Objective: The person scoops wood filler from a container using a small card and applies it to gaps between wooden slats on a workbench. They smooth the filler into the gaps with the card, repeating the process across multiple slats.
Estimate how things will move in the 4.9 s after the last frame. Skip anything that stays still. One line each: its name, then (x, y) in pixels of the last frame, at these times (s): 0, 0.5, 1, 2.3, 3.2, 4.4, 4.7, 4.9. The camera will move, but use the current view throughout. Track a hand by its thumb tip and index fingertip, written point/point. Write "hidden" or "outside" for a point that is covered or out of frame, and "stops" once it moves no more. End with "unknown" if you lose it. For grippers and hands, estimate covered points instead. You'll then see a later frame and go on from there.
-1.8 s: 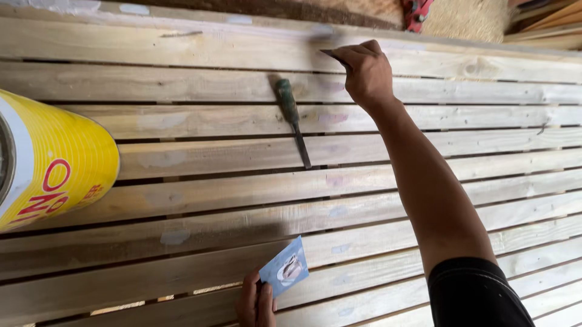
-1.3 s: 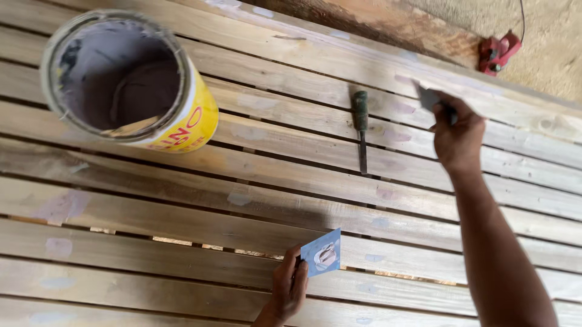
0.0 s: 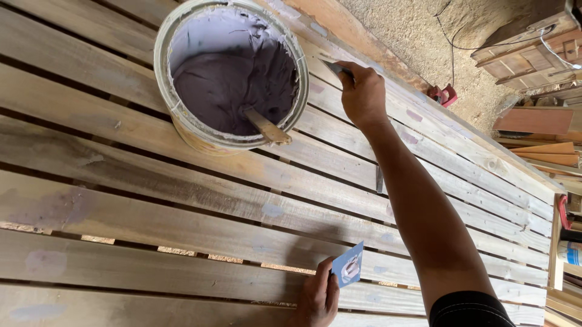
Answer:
blue scraper card with a blob of filler: (348, 266) (347, 262) (345, 256) outside outside outside outside outside
plain blue scraper card: (336, 69) (314, 60) (434, 163) outside outside outside outside outside
left hand: (335, 275)/(336, 257) (332, 274)/(333, 256) (329, 266)/(331, 252) outside outside outside outside outside
right hand: (342, 73)/(337, 64) (313, 70)/(308, 62) (452, 170)/(441, 168) outside outside outside outside outside

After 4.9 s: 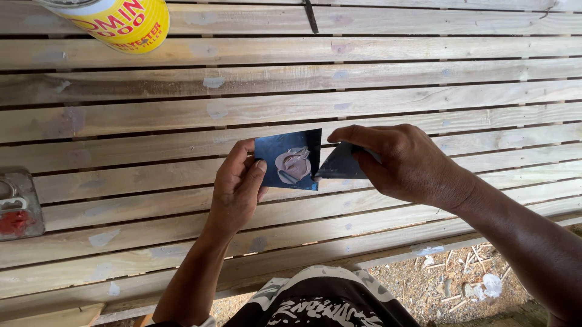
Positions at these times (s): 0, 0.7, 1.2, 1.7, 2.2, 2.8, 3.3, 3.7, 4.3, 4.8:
blue scraper card with a blob of filler: (288, 161) (157, 103) (158, 104) (157, 104) (157, 105) (152, 102) (321, 146) (362, 159) (418, 138) (421, 137)
plain blue scraper card: (343, 162) outside outside outside outside (308, 86) (451, 230) (521, 219) (470, 175) (471, 174)
left hand: (263, 161)/(270, 150) (142, 110)/(139, 102) (139, 114)/(138, 105) (139, 113)/(139, 104) (138, 113)/(138, 104) (134, 113)/(131, 105) (307, 156)/(304, 151) (353, 170)/(349, 163) (408, 144)/(407, 138) (412, 143)/(411, 136)
right hand: (353, 150)/(330, 137) outside outside outside outside (326, 88)/(318, 74) (469, 242)/(453, 221) (528, 227)/(521, 213) (470, 189)/(462, 177) (473, 186)/(465, 174)

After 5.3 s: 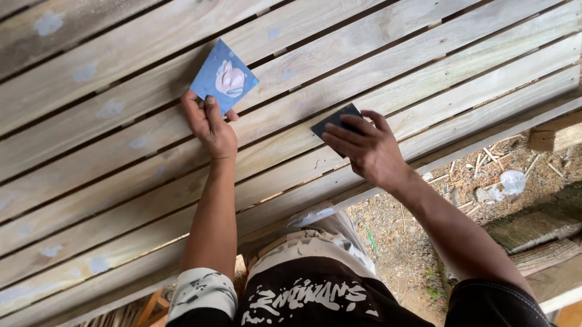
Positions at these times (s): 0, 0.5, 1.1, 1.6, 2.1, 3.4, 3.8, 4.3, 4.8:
blue scraper card with a blob of filler: (224, 78) (225, 76) (222, 72) (272, 126) (237, 214) (239, 202) (239, 205) (248, 231) (369, 269)
plain blue scraper card: (337, 126) (339, 142) (367, 147) (403, 180) (373, 201) (349, 157) (397, 202) (445, 139) (364, 151)
left hand: (209, 94)/(206, 83) (210, 96)/(206, 85) (214, 92)/(207, 80) (249, 136)/(247, 125) (226, 237)/(224, 228) (228, 223)/(223, 214) (230, 227)/(225, 216) (247, 245)/(241, 243) (382, 281)/(376, 284)
right hand: (342, 138)/(326, 133) (344, 161)/(327, 149) (379, 159)/(377, 139) (414, 176)/(396, 152) (371, 219)/(366, 210) (351, 178)/(343, 162) (406, 212)/(397, 195) (483, 135)/(450, 117) (392, 134)/(372, 162)

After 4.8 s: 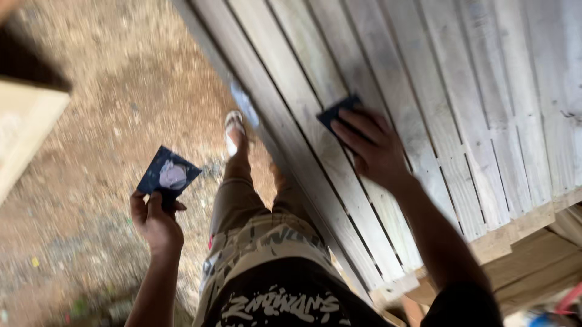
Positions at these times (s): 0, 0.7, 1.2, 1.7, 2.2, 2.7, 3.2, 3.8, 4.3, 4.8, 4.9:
blue scraper card with a blob of filler: (168, 176) (209, 204) (198, 200) (195, 200) (195, 187) (346, 175) (409, 214) (452, 298) (432, 303) (424, 279) (418, 268)
plain blue scraper card: (341, 116) (294, 105) (293, 103) (292, 109) (493, 74) (412, 248) (460, 281) outside outside outside outside
left hand: (156, 194)/(151, 188) (201, 221)/(198, 218) (191, 219)/(187, 214) (188, 221)/(182, 215) (184, 206)/(177, 199) (323, 180)/(330, 169) (386, 203)/(401, 200) (439, 286)/(458, 276) (432, 289)/(444, 291) (420, 264)/(434, 262) (412, 249)/(430, 238)
right hand: (356, 140)/(336, 124) (315, 117)/(297, 122) (317, 113)/(297, 119) (315, 119)/(294, 125) (480, 101)/(491, 69) (422, 254)/(422, 246) (432, 313)/(457, 308) outside outside outside outside

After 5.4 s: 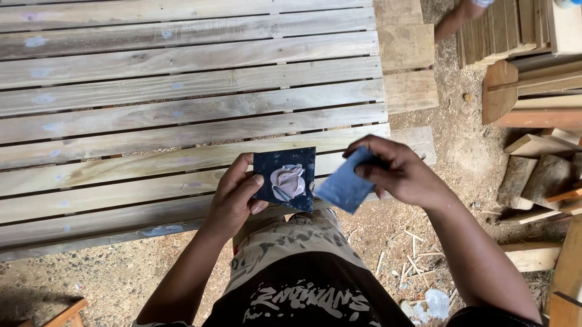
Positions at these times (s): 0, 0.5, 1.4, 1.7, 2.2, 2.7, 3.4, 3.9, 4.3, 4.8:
blue scraper card with a blob of filler: (285, 179) (277, 167) (228, 175) (251, 206) (118, 154) (113, 95) stops
plain blue scraper card: (348, 183) (343, 151) (327, 148) (310, 166) (268, 128) (185, 54) (172, 61) (165, 56) (166, 22) (162, 26)
left hand: (260, 177)/(266, 163) (253, 167)/(257, 150) (215, 186)/(213, 179) (234, 214)/(235, 205) (105, 171)/(100, 165) (105, 107)/(98, 102) (105, 110)/(99, 105) stops
right hand: (361, 168)/(349, 154) (358, 141)/(345, 129) (341, 154)/(333, 149) (324, 164)/(321, 157) (278, 126)/(274, 114) (190, 53)/(179, 48) (175, 63)/(170, 63) (175, 54)/(166, 55) (168, 21)/(158, 17) (167, 28)/(158, 29)

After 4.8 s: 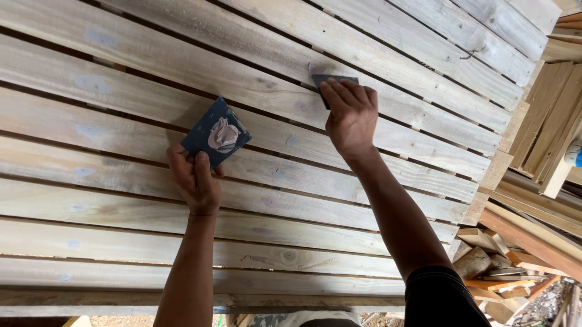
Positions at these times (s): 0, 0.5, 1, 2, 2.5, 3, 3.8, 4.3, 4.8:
blue scraper card with a blob of filler: (216, 134) (217, 136) (216, 136) (281, 201) (268, 158) (222, 125) stops
plain blue scraper card: (331, 85) (346, 67) (338, 51) (322, 218) (357, 183) (360, 2) (355, 9) outside outside
left hand: (201, 153)/(195, 143) (200, 154)/(194, 143) (200, 155)/(195, 143) (260, 215)/(261, 203) (248, 171)/(247, 159) (204, 141)/(200, 129) stops
right hand: (336, 92)/(324, 84) (359, 74)/(345, 63) (345, 56)/(331, 49) (341, 228)/(327, 224) (366, 185)/(362, 175) (373, 9)/outside outside/(346, 2) outside outside

